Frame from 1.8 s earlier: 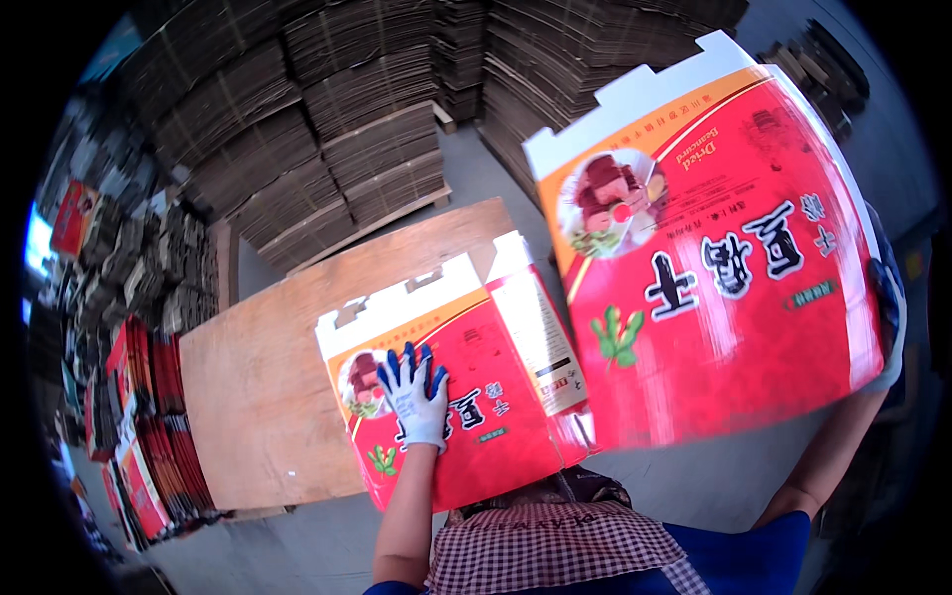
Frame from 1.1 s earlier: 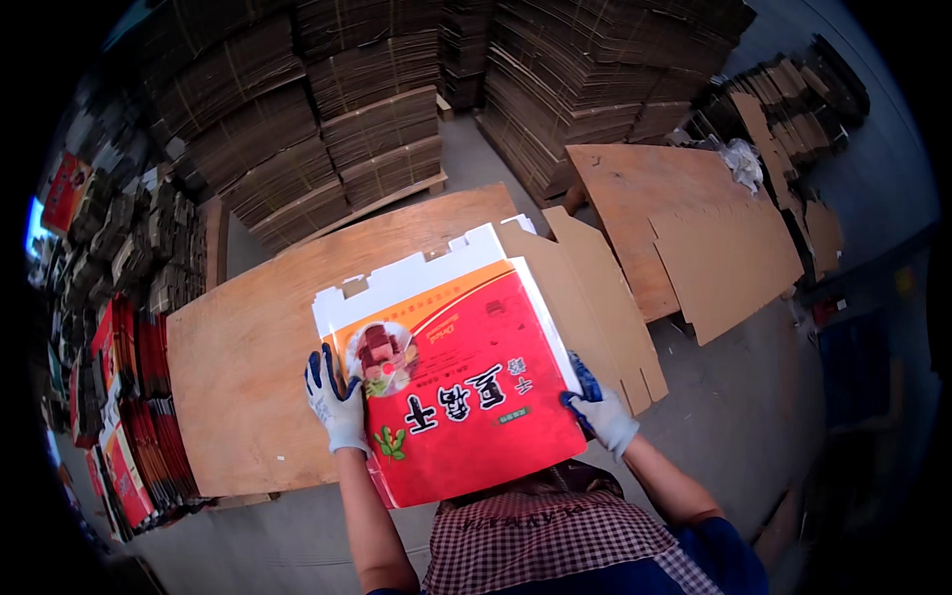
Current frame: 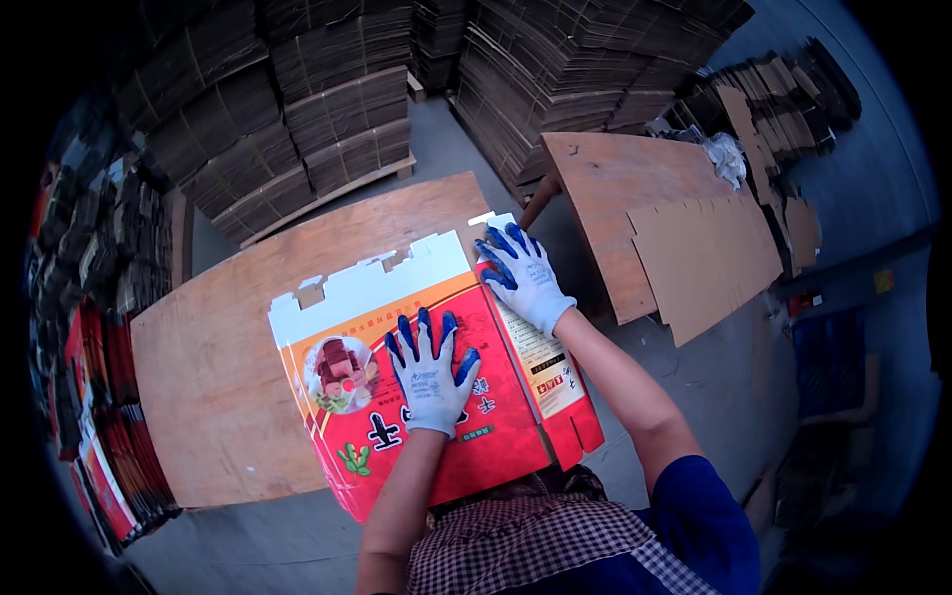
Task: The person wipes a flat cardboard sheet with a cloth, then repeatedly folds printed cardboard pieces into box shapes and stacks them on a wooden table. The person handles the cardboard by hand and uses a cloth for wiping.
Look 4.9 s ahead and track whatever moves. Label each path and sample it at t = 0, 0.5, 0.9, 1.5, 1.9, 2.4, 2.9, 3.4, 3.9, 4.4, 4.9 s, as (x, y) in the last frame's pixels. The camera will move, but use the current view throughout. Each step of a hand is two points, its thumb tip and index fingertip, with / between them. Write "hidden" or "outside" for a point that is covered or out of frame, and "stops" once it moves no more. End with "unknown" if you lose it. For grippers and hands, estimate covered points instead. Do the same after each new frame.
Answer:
red printed cardboard box blank: (705, 260) (705, 260) (705, 260) (689, 254) (697, 257) (666, 282) (674, 273) (730, 271) (455, 371) (450, 377) (441, 376)
left hand: (473, 360)/(448, 322) (471, 363)/(447, 323) (459, 363)/(434, 326) (405, 365)/(377, 339) (442, 365)/(421, 324) (433, 360)/(408, 323) (402, 393)/(386, 357) (407, 402)/(386, 370) (348, 404)/(317, 373) (468, 366)/(444, 324) (474, 368)/(452, 326)
right hand: (486, 275)/(481, 243) (472, 259)/(473, 227) (494, 363)/(497, 326) (694, 327)/(687, 327) (700, 314)/(705, 310) (661, 353)/(675, 354) (628, 357)/(628, 329) (923, 379)/(909, 333) (565, 409)/(562, 374) (554, 429)/(552, 406) (606, 316)/(589, 305)

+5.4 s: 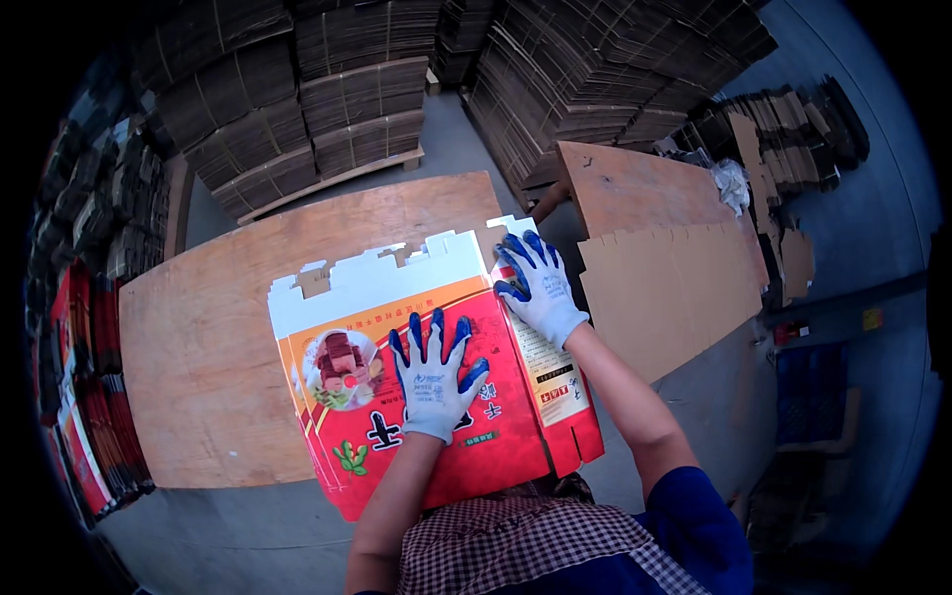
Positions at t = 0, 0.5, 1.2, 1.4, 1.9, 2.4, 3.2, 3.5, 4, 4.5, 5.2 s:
red printed cardboard box blank: (672, 295) (672, 295) (670, 294) (675, 292) (775, 286) (534, 353) (445, 386) (455, 374) (444, 377) (430, 369) (431, 363)
left hand: (482, 374)/(461, 330) (481, 372)/(461, 328) (463, 374)/(447, 327) (449, 375)/(439, 337) (410, 398)/(398, 361) (368, 389)/(362, 352) (284, 388)/(266, 365) (475, 364)/(457, 318) (483, 371)/(464, 325) (484, 369)/(465, 326) (462, 361)/(451, 323)
right hand: (500, 287)/(502, 249) (495, 279)/(503, 247) (590, 376)/(618, 340) (618, 363)/(631, 335) (889, 334)/(887, 284) (669, 374)/(666, 318) (552, 403)/(564, 362) (551, 408)/(557, 376) (577, 313)/(571, 292) (486, 284)/(480, 248) (538, 426)/(541, 388)

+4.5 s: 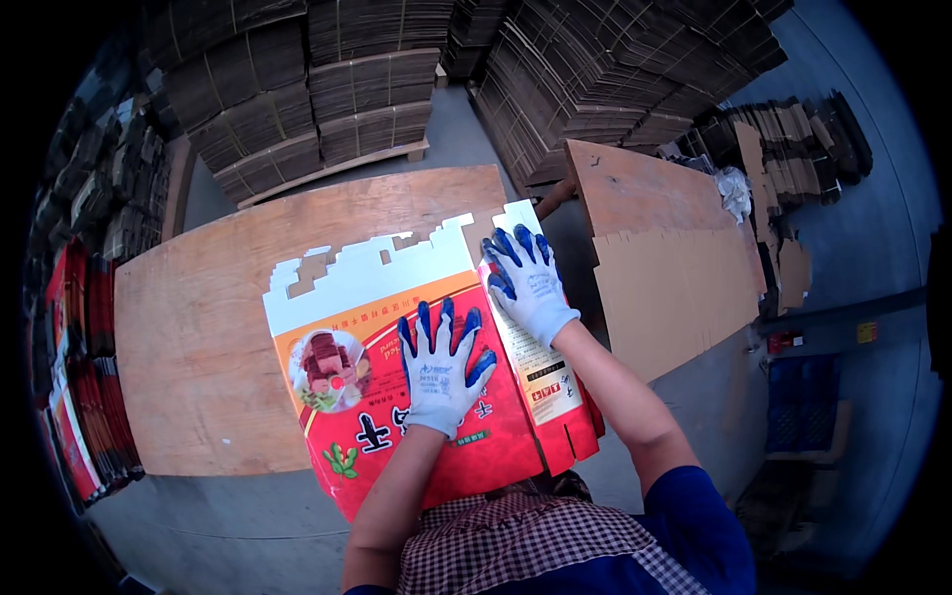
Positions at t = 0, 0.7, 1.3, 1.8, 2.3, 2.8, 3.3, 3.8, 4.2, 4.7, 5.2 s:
red printed cardboard box blank: (677, 295) (677, 295) (680, 292) (788, 274) (666, 317) (465, 367) (463, 368) (446, 362) (435, 359) stops
left hand: (489, 364)/(471, 320) (467, 354)/(458, 316) (448, 356)/(438, 315) (417, 369)/(394, 331) (414, 367)/(399, 331) (347, 396)/(324, 328) (466, 355)/(453, 307) (483, 354)/(466, 308) unknown
right hand: (494, 278)/(490, 241) (539, 422)/(544, 384) (645, 358)/(654, 333) (841, 322)/(852, 300) unknown

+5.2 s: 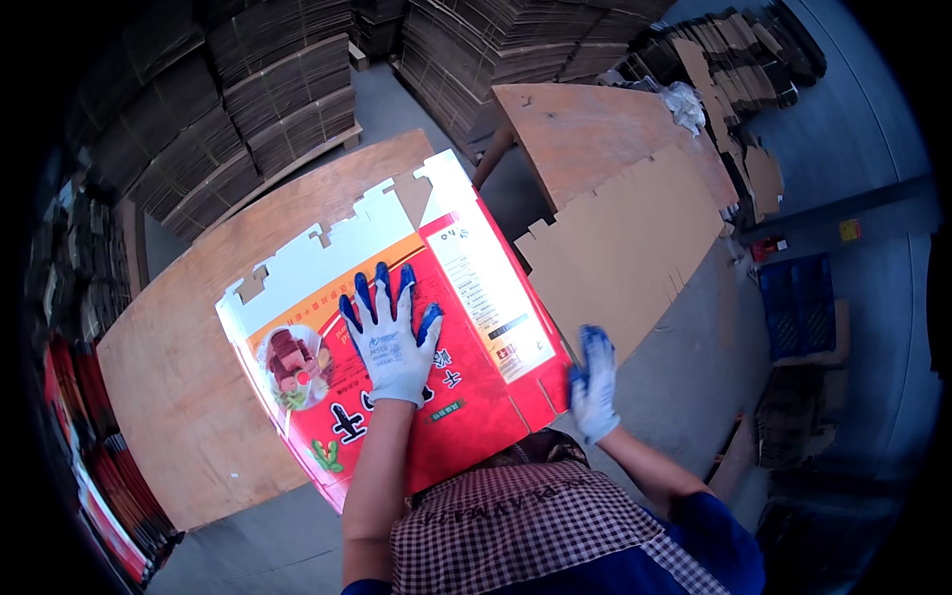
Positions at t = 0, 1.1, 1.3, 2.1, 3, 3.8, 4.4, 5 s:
red printed cardboard box blank: (625, 253) (784, 229) (861, 296) (409, 345) (402, 340) (391, 343) (396, 333) (396, 333)
red printed cardboard box blank: hidden (637, 245) (637, 245) (637, 245) (637, 245) (637, 245) (637, 242) (742, 203)
left hand: (429, 317)/(402, 275) (412, 316)/(392, 286) (376, 316)/(367, 288) (270, 386)/(232, 357) (431, 326)/(397, 287) (427, 327)/(393, 288) (407, 327)/(377, 285) (364, 369)/(336, 336)
right hand: (557, 372)/(573, 334) (849, 221)/(845, 175) unknown

